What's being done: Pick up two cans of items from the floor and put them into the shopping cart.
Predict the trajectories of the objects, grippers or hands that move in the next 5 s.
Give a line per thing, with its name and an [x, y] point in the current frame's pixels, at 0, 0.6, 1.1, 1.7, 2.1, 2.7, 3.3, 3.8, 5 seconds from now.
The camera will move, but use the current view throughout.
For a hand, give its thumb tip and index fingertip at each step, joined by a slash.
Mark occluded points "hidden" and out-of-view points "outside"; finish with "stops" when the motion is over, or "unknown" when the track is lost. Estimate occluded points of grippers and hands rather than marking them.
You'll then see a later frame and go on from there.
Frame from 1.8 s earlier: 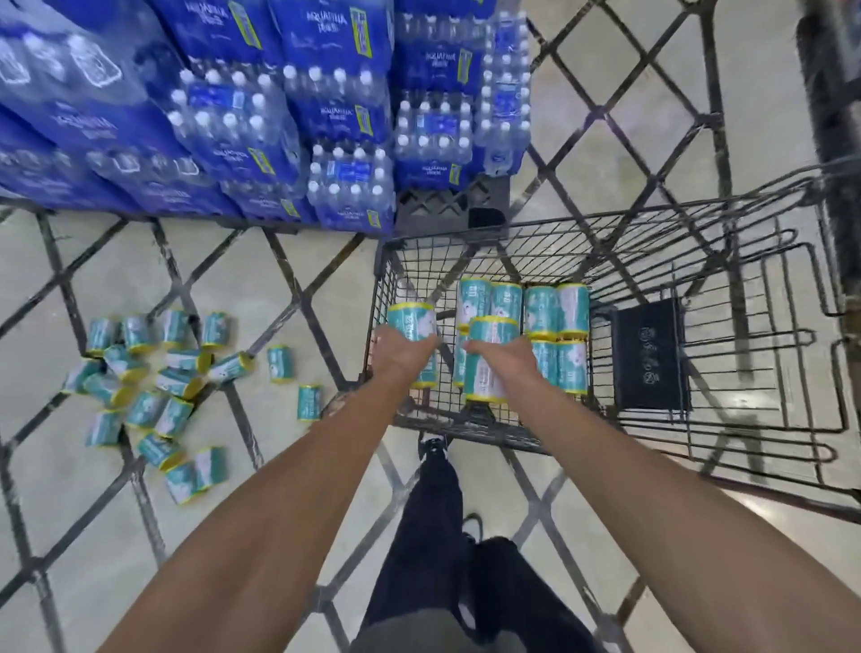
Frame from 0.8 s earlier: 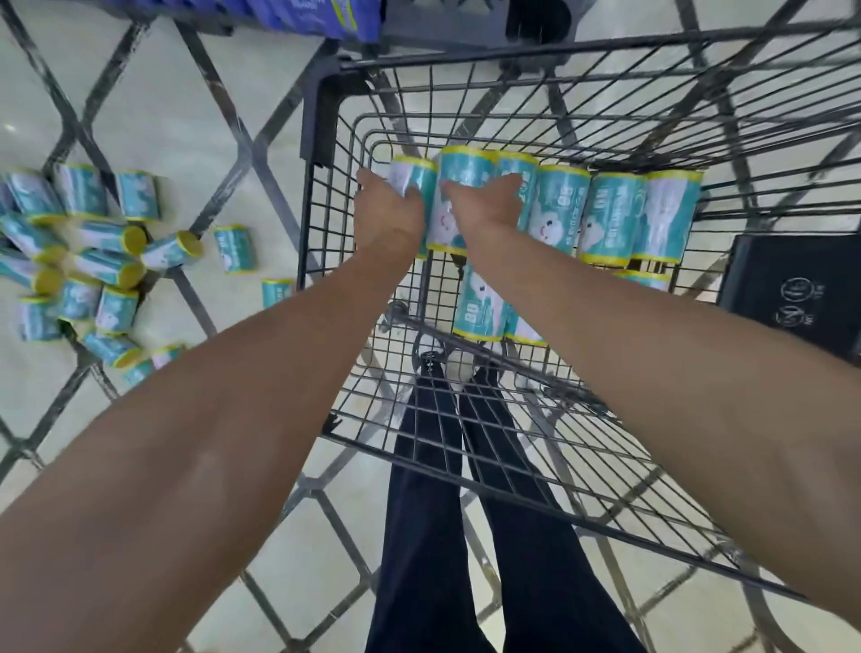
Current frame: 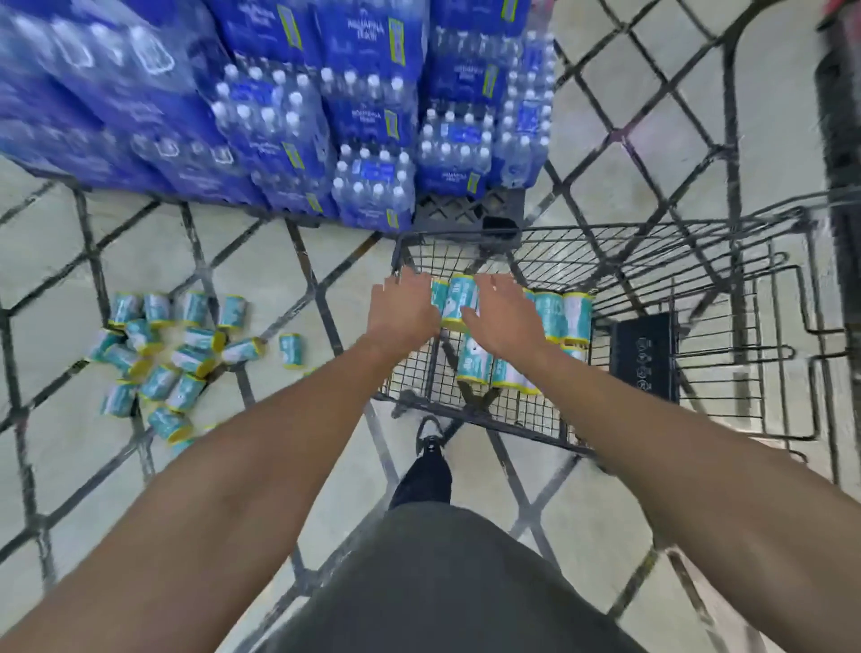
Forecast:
teal can with yellow ends: [186, 453] [186, 453] [186, 453] [186, 453] [186, 453] [181, 453] [107, 459] [5, 513] [419, 386]
teal can with yellow ends: [214, 440] [214, 440] [214, 440] [214, 440] [214, 440] [220, 439] [154, 434] [111, 472] [501, 402]
left hand: [426, 310]/[419, 286] [255, 520]/[242, 489] [31, 628]/[16, 600] [86, 489]/[80, 482] [156, 461]/[147, 466] [194, 450]/[172, 458] [116, 444]/[102, 457] [18, 498]/[19, 497] [455, 381]/[401, 367]
right hand: [466, 307]/[479, 285] [349, 488]/[365, 450] [165, 552]/[174, 503] [126, 461]/[141, 435] [175, 441]/[204, 428] [205, 440]/[231, 430] [130, 439]/[164, 421] [78, 470]/[129, 443] [466, 382]/[509, 370]

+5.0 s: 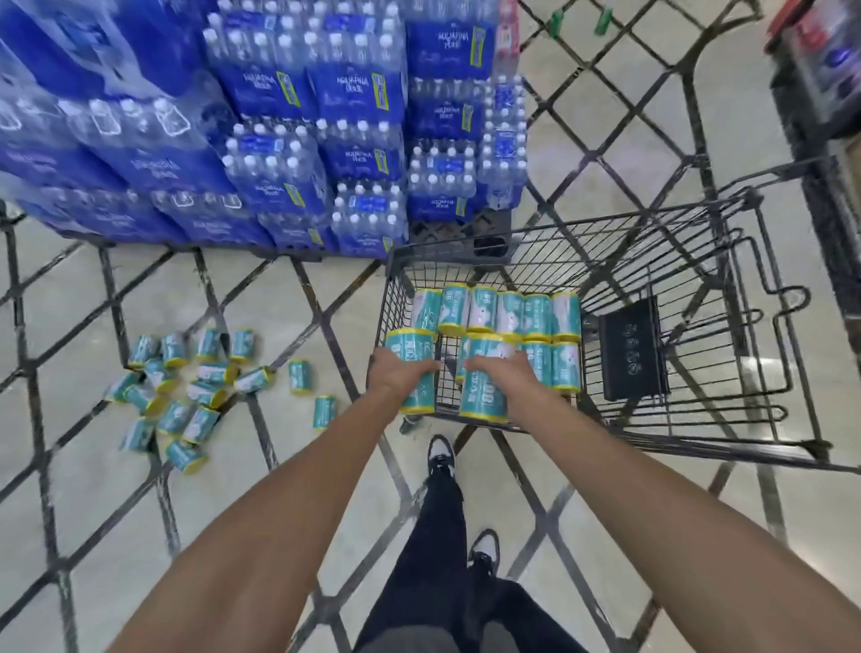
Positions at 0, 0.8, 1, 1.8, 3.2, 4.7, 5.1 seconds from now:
teal can with yellow ends: [488, 378] [453, 352] [450, 351] [440, 361] stops
teal can with yellow ends: [200, 425] [200, 425] [200, 425] [200, 425] [200, 425] [202, 413] [138, 402]
teal can with yellow ends: [253, 381] [253, 381] [253, 381] [253, 381] [253, 381] [247, 381] [190, 372]
left hand: [444, 360]/[396, 356] [432, 351]/[396, 350] [415, 358]/[401, 355] [400, 335]/[396, 318] outside [210, 421]/[192, 410] [147, 390]/[133, 389]
right hand: [453, 359]/[495, 353] [436, 344]/[470, 344] [442, 347]/[469, 342] [468, 344]/[477, 322] [50, 480]/[66, 442] [247, 393]/[246, 372] [171, 375]/[196, 358]

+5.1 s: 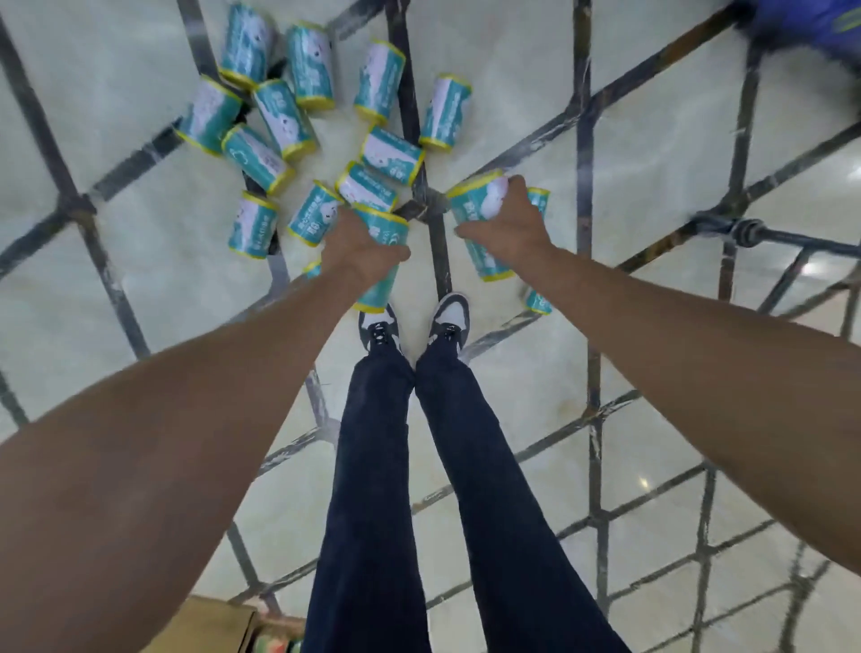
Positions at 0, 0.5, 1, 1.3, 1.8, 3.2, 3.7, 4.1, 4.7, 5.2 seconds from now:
teal can with yellow ends: [378, 259] [583, 645] outside outside outside outside outside stops
teal can with yellow ends: [484, 226] outside outside outside outside outside stops
left hand: [407, 245]/[355, 218] outside/[560, 499] outside outside outside outside outside outside outside outside
right hand: [458, 227]/[495, 193] outside outside outside outside outside outside outside outside outside

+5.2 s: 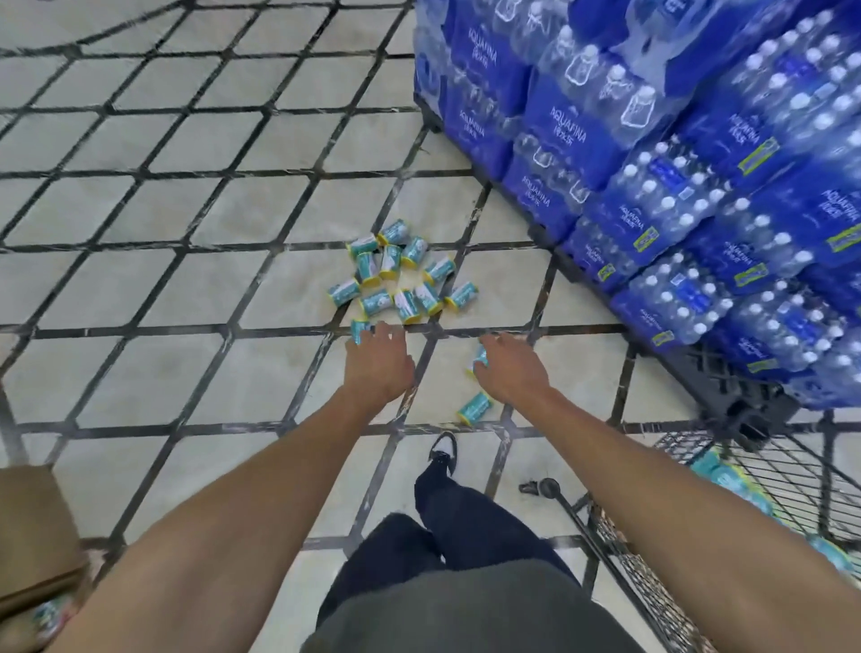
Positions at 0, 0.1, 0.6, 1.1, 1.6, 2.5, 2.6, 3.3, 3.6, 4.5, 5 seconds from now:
teal can with yellow ends: [408, 306] [408, 306] [408, 306] [408, 306] [403, 304] [406, 219] [409, 222] [566, 376] [713, 534] [759, 510] [751, 504]
teal can with yellow ends: [428, 299] [428, 299] [428, 299] [428, 299] [426, 292] [464, 223] [472, 230] [670, 437] [820, 637] [805, 562] [791, 544]
left hand: [406, 355]/[393, 333] [400, 329]/[388, 314] [383, 267]/[374, 265] [408, 294]/[399, 304] [416, 303]/[394, 310] [430, 210]/[397, 229] [434, 213]/[396, 232] [603, 395]/[552, 369] [752, 572]/[695, 524] [788, 534]/[733, 488] [769, 518]/[723, 470]
right hand: [478, 362]/[485, 342] [465, 334]/[472, 315] [432, 256]/[440, 248] [422, 286]/[432, 281] [414, 299]/[435, 287] [444, 217]/[474, 221] [453, 224]/[484, 229] [650, 417]/[687, 428] [814, 621]/[849, 625] [798, 542]/[817, 574] [781, 530]/[811, 560]

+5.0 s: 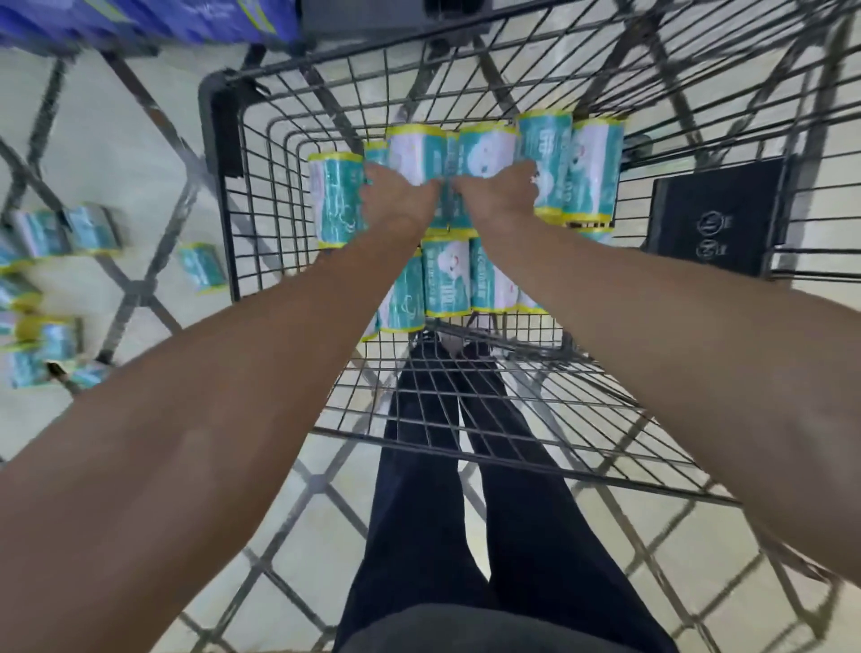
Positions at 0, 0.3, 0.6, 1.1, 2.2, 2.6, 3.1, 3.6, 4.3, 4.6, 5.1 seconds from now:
teal can with yellow ends: [27, 365] [27, 365] [27, 365] [27, 365] [27, 365] [27, 365] [27, 365] [22, 353] outside outside outside
teal can with yellow ends: [59, 339] [59, 339] [59, 339] [59, 339] [59, 339] [59, 339] [59, 339] [52, 338] outside outside outside
left hand: [439, 175]/[366, 168] [419, 186]/[372, 165] [356, 283]/[309, 232] outside outside outside outside [37, 357]/[11, 355] outside outside outside
right hand: [454, 178]/[522, 164] [504, 192]/[529, 165] [457, 282]/[480, 209] outside outside outside [22, 366]/outside [65, 348]/[42, 335] outside outside outside

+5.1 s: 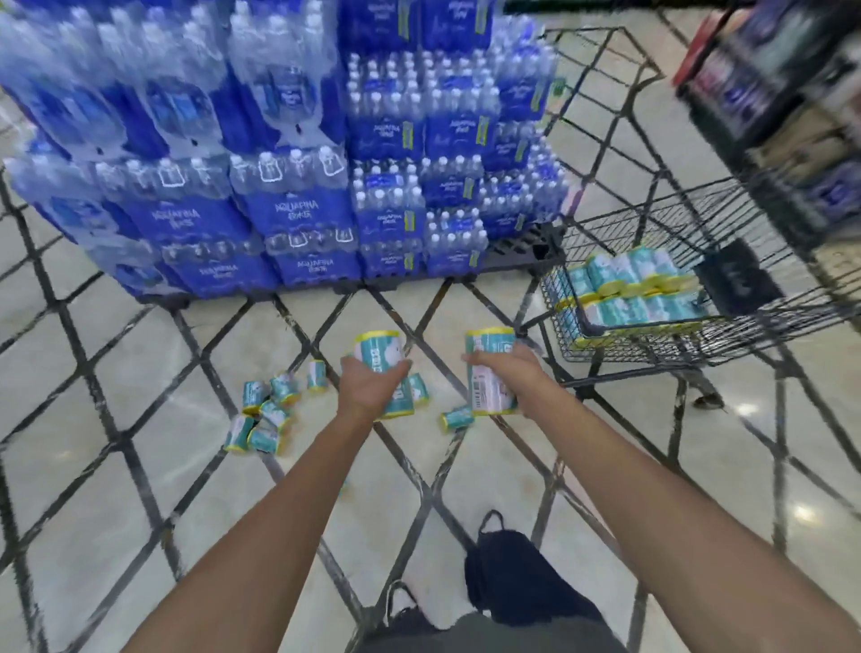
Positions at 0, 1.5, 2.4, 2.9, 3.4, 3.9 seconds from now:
teal can with yellow ends: [385, 373] [665, 297] [688, 281] hidden hidden hidden
teal can with yellow ends: [491, 370] [704, 293] [711, 281] hidden hidden hidden
left hand: [407, 360]/[366, 364] [683, 286]/[636, 293] [689, 285]/[659, 283] [677, 242]/[647, 237] [565, 396]/[528, 399] [392, 443]/[361, 449]
right hand: [460, 358]/[485, 356] [688, 284]/[702, 294] [715, 278]/[712, 276] [712, 230]/[698, 215] [602, 330]/[581, 308] [445, 371]/[427, 351]

